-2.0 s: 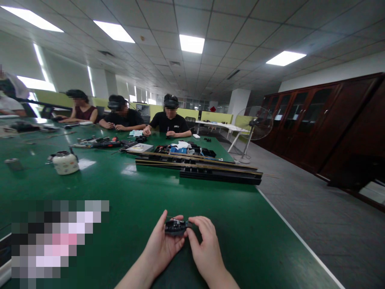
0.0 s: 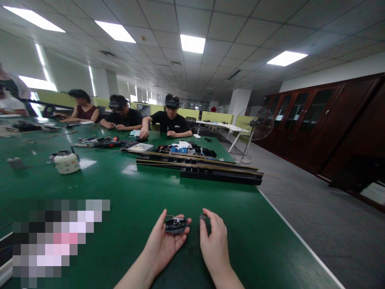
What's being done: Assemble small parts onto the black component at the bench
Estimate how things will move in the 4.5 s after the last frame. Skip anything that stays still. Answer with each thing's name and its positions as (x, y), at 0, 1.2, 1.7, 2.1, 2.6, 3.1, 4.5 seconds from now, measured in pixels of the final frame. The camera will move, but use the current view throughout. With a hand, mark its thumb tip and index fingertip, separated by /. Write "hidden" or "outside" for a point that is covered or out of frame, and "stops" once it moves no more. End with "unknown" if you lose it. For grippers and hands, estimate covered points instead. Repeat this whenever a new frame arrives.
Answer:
small black cover piece with silver tab: (205, 219) (183, 231) (185, 229) (184, 228) (187, 223) (188, 225) (185, 233)
left hand: (171, 211)/(181, 215) (174, 216)/(180, 221) (174, 213)/(182, 218) (173, 213)/(182, 217) (174, 213)/(180, 214) (175, 214)/(178, 212) (169, 206)/(173, 204)
right hand: (203, 219)/(202, 211) (185, 239)/(178, 232) (187, 240)/(181, 219) (186, 238)/(182, 219) (190, 233)/(189, 216) (191, 234)/(190, 217) (207, 209)/(204, 204)

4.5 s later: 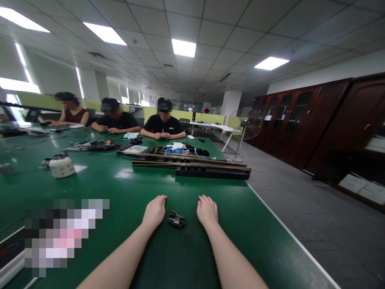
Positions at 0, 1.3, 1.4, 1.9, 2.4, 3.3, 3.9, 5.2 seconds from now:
black component body with exposed electronics: (176, 220) (172, 233) (173, 234) (172, 228) (174, 227) stops
small black cover piece with silver tab: (181, 222) (180, 236) (182, 236) (183, 230) (190, 224) (203, 214) (200, 216) (184, 227)
left hand: (166, 200)/(170, 198) (168, 236)/(175, 221) (168, 238)/(175, 222) (170, 233)/(177, 220) (169, 232)/(176, 217) stops
right hand: (200, 201)/(198, 197) (180, 241)/(174, 229) (182, 241)/(175, 229) (181, 236)/(176, 228) (189, 224)/(184, 219) (204, 216)/(200, 207) (199, 218)/(196, 211) (183, 235)/(180, 219)

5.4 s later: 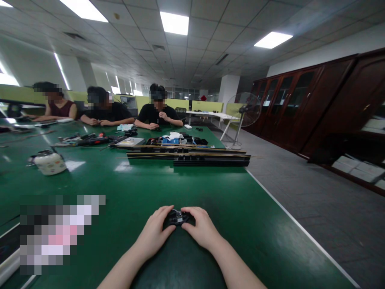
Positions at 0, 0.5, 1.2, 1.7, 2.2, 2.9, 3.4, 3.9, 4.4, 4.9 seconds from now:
small black cover piece with silver tab: (186, 218) (185, 218) (186, 219) (186, 220) (191, 212) (201, 203) (201, 204) (186, 220) stops
right hand: (184, 226)/(180, 211) (185, 225)/(180, 211) (183, 227)/(178, 213) (182, 226)/(178, 218) (189, 213)/(185, 206) (201, 204)/(196, 196) (199, 205)/(196, 198) (178, 224)/(176, 217) (183, 229)/(177, 214) (184, 227)/(179, 213)

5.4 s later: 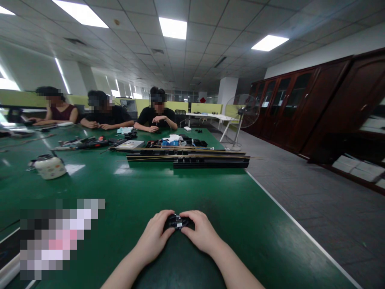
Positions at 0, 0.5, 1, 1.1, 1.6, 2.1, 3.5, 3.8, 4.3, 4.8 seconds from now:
small black cover piece with silver tab: (185, 223) (186, 223) (186, 223) (188, 220) (194, 212) (200, 208) (185, 219) (181, 225) (183, 226) (187, 222)
right hand: (184, 229)/(179, 216) (182, 230)/(178, 219) (182, 227)/(179, 220) (184, 224)/(180, 219) (192, 214)/(189, 204) (199, 209)/(195, 200) (182, 222)/(179, 216) (178, 229)/(175, 222) (178, 230)/(176, 224) (184, 230)/(180, 215)

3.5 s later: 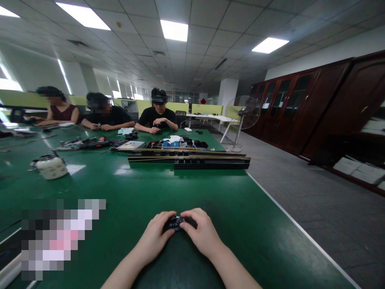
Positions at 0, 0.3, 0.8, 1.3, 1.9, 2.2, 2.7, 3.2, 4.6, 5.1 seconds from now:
small black cover piece with silver tab: (186, 220) (182, 225) (184, 227) (187, 223) (185, 223) (186, 224) (186, 224) (193, 213) (187, 220) (182, 226)
right hand: (182, 223)/(180, 217) (178, 230)/(175, 223) (179, 231)/(176, 225) (185, 231)/(180, 216) (187, 229)/(180, 217) (182, 233)/(179, 219) (182, 229)/(179, 222) (192, 215)/(187, 208) (184, 224)/(181, 216) (181, 229)/(176, 224)

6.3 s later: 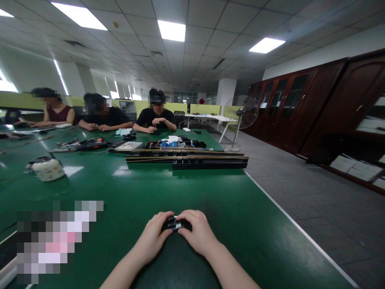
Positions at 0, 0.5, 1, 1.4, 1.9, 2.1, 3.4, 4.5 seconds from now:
small black cover piece with silver tab: (183, 225) (183, 223) (183, 222) (183, 225) (184, 222) (190, 217) (197, 211) (181, 225)
right hand: (181, 231)/(175, 220) (186, 227)/(181, 214) (185, 226)/(180, 217) (180, 234)/(177, 220) (181, 226)/(178, 220) (189, 218)/(184, 212) (196, 212)/(192, 209) (177, 229)/(174, 223)

